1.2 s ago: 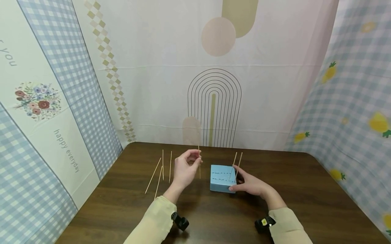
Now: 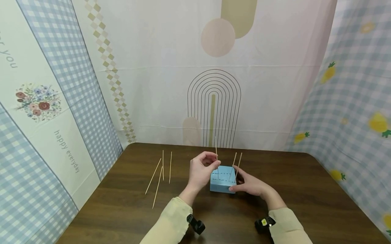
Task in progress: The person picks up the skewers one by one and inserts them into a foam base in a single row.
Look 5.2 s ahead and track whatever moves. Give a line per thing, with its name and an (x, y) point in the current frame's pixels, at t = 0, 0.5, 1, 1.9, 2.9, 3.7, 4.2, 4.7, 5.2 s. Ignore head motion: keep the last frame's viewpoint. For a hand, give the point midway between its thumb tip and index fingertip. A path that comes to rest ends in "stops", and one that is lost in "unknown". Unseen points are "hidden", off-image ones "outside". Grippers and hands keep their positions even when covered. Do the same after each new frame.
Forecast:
thin wooden skewer: (217, 155) (224, 158) (225, 159) (227, 161) (228, 163) (229, 165) stops
left hand: (220, 159) (228, 159) (228, 159) (230, 161) (230, 166) (231, 168) stops

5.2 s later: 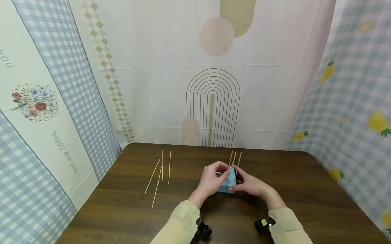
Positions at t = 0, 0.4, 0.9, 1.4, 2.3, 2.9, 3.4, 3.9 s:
left hand: (230, 170) (231, 169) (233, 172) (233, 172) (207, 167) (169, 167) (157, 170) (154, 174)

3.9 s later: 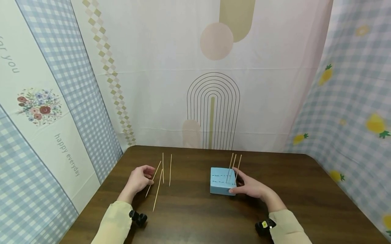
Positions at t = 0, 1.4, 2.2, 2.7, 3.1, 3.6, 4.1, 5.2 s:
thin wooden skewer: (153, 179) (153, 177) (153, 167) (160, 161) (170, 164) (185, 164) (197, 164) (215, 162)
left hand: (155, 177) (152, 176) (154, 169) (163, 161) (173, 165) (188, 166) (200, 165) (219, 164)

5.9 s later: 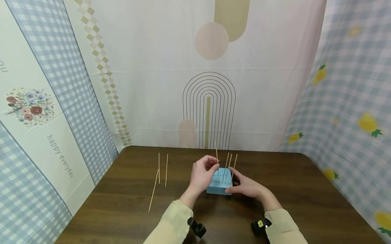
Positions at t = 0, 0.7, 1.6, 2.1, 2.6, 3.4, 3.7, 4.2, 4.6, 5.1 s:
thin wooden skewer: (218, 162) (220, 164) (223, 166) stops
left hand: (220, 163) (221, 167) (224, 169) (224, 171) (223, 172) (223, 171) (222, 172) (220, 173) (213, 173) (192, 172)

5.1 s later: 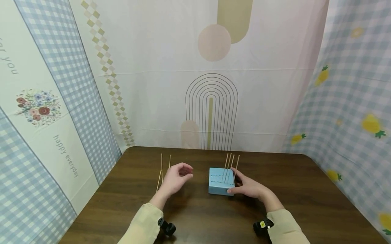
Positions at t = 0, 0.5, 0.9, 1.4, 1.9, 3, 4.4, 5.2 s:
thin wooden skewer: (157, 190) (157, 190) (157, 190) (157, 190) (157, 190) (154, 179) (196, 164) (216, 161)
left hand: (194, 172) (169, 174) (163, 180) (161, 181) (158, 179) (156, 170) (199, 158) (219, 157)

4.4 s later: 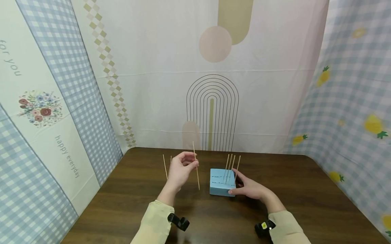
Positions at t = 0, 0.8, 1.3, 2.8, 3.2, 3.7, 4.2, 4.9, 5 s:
thin wooden skewer: (196, 165) (216, 162) (217, 163) (222, 169) stops
left hand: (199, 159) (219, 158) (222, 161) (225, 169) stops

